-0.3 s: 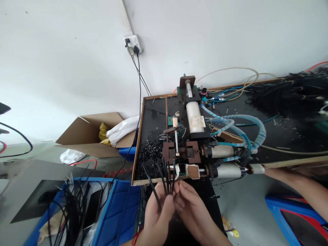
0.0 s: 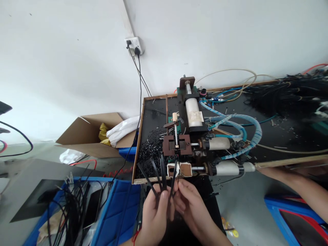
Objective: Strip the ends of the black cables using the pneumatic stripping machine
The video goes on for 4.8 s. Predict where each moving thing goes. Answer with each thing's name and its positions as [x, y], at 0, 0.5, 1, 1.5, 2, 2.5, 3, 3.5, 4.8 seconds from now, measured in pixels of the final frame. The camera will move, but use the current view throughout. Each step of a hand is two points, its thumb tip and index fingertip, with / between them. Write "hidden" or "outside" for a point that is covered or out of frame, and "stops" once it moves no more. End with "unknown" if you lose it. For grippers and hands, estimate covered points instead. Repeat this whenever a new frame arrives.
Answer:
bundle of black cables: [161, 186] [163, 190] [162, 188] [163, 191] [161, 190] [159, 192] [161, 188] [162, 188] [167, 190]
left hand: [166, 190]/[171, 196] [168, 195]/[172, 198] [164, 193]/[170, 190] [163, 196]/[168, 203] [162, 195]/[168, 207] [168, 195]/[168, 199] [164, 192]/[171, 195] [165, 192]/[170, 204] [170, 197]/[176, 197]
right hand: [177, 184]/[175, 194] [174, 197]/[178, 204] [176, 185]/[172, 195] [178, 180]/[177, 191] [178, 180]/[177, 190] [172, 194]/[167, 191] [179, 183]/[177, 192] [179, 184]/[179, 192] [176, 183]/[174, 193]

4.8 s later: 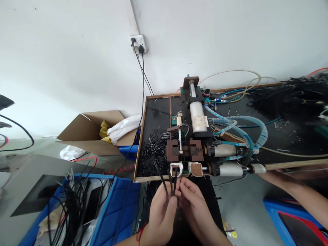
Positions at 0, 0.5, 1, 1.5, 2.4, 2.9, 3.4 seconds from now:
bundle of black cables: [170, 189] [175, 186] [178, 186] [176, 185] [170, 189] [169, 185] [172, 184]
left hand: [173, 195]/[179, 196] [178, 194]/[189, 192] [181, 194]/[192, 196] [179, 192]/[189, 190] [175, 193]/[173, 201] [173, 189]/[176, 195] [176, 187]/[180, 191]
right hand: [180, 181]/[177, 191] [182, 180]/[182, 188] [185, 181]/[185, 188] [183, 180]/[186, 189] [180, 188]/[176, 189] [183, 179]/[181, 190] [183, 176]/[182, 185]

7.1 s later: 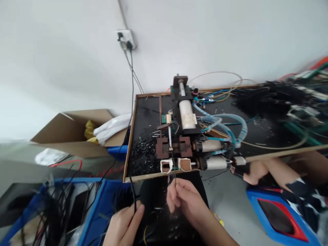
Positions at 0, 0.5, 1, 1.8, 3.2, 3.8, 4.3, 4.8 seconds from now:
bundle of black cables: hidden hidden hidden hidden hidden hidden [190, 245] outside
single black cable: [134, 195] [133, 199] [131, 199] [146, 202] [175, 174] [154, 195] [207, 189] hidden
right hand: [174, 184]/[173, 200] [172, 189]/[173, 203] [170, 187]/[173, 200] [145, 218]/[137, 224] [175, 178]/[179, 195] [155, 203]/[155, 219] [199, 192]/[201, 204] outside

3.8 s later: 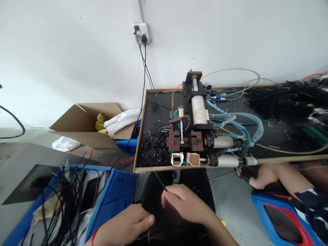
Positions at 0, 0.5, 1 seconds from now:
bundle of black cables: hidden [196, 235] outside
single black cable: [163, 185] [216, 185] hidden
left hand: [155, 219]/[139, 232] outside/[170, 241] outside
right hand: [164, 193]/[164, 208] [207, 188]/[208, 199] outside

